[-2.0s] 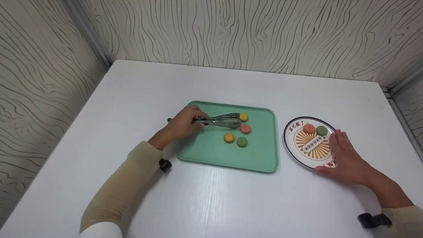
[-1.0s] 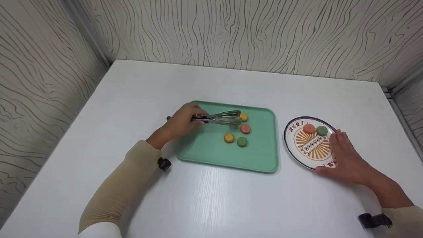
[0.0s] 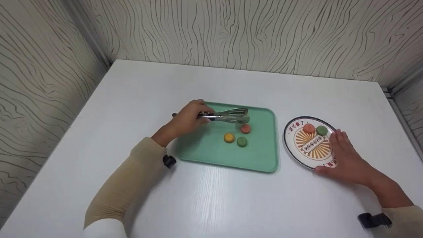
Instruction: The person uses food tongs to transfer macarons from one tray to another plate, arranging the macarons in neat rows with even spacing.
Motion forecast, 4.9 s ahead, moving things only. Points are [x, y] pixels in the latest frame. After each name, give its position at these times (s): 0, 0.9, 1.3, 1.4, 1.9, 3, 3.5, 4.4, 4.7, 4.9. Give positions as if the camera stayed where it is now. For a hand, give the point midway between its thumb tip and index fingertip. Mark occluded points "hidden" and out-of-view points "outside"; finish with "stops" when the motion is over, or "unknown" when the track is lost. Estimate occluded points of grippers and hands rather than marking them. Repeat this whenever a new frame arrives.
metal food tongs: [219, 117] [232, 116] [241, 116] [243, 116] [253, 117] [270, 119] [275, 120] [279, 121] stops
green macaron: [241, 117] [253, 116] [262, 117] [264, 117] [275, 118] [292, 120] [296, 122] [298, 124] stops
left hand: [218, 123] [232, 122] [239, 123] [241, 123] [251, 123] [268, 125] [272, 126] [276, 127] stops

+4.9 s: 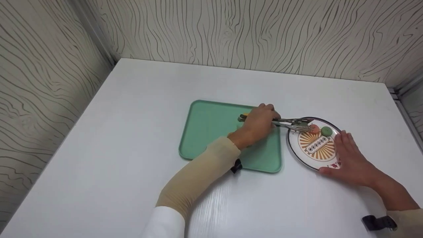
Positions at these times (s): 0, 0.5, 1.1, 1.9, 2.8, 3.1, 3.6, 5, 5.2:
left hand: [281, 127] [282, 128] [282, 127] [284, 129] [286, 127] [287, 127] [290, 128] [284, 132] [281, 132]

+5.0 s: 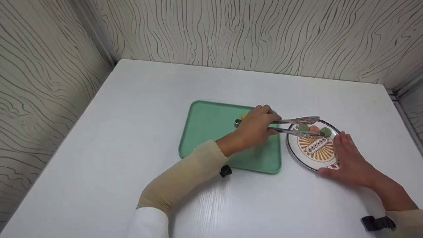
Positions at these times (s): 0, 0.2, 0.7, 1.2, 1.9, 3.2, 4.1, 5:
metal food tongs: [286, 126] [283, 126] [277, 126] [271, 126] [261, 126] [235, 127] [218, 124] [213, 126]
left hand: [284, 132] [281, 132] [275, 132] [267, 132] [258, 132] [234, 134] [218, 129] [211, 133]

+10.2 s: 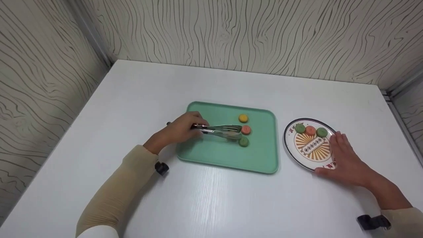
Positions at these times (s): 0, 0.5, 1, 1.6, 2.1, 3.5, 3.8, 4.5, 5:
metal food tongs: [211, 130] [213, 127] [218, 126] [225, 125] [235, 124] [264, 125] [272, 125] [286, 127] [293, 129]
yellow macaron: [232, 133] [234, 131] [239, 130] [247, 129] [258, 129] [287, 130] [294, 129] [308, 130] [315, 132]
left hand: [211, 136] [213, 135] [217, 133] [225, 131] [235, 130] [261, 129] [267, 129] [282, 132] [289, 134]

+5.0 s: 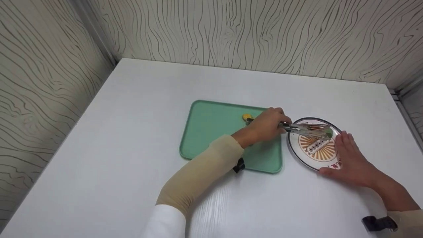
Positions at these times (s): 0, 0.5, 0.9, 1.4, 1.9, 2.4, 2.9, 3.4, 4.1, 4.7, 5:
metal food tongs: [298, 128] [305, 130] [307, 132] [308, 133] [303, 132] [304, 133] [307, 134] [308, 133] [308, 132] [300, 130] [293, 126]
yellow macaron: [321, 132] [326, 134] [328, 136] [328, 138] stops
left hand: [293, 133] [301, 135] [305, 137] [305, 138] [299, 137] [300, 137] [303, 137] [306, 138] [306, 138] [297, 135] [290, 132]

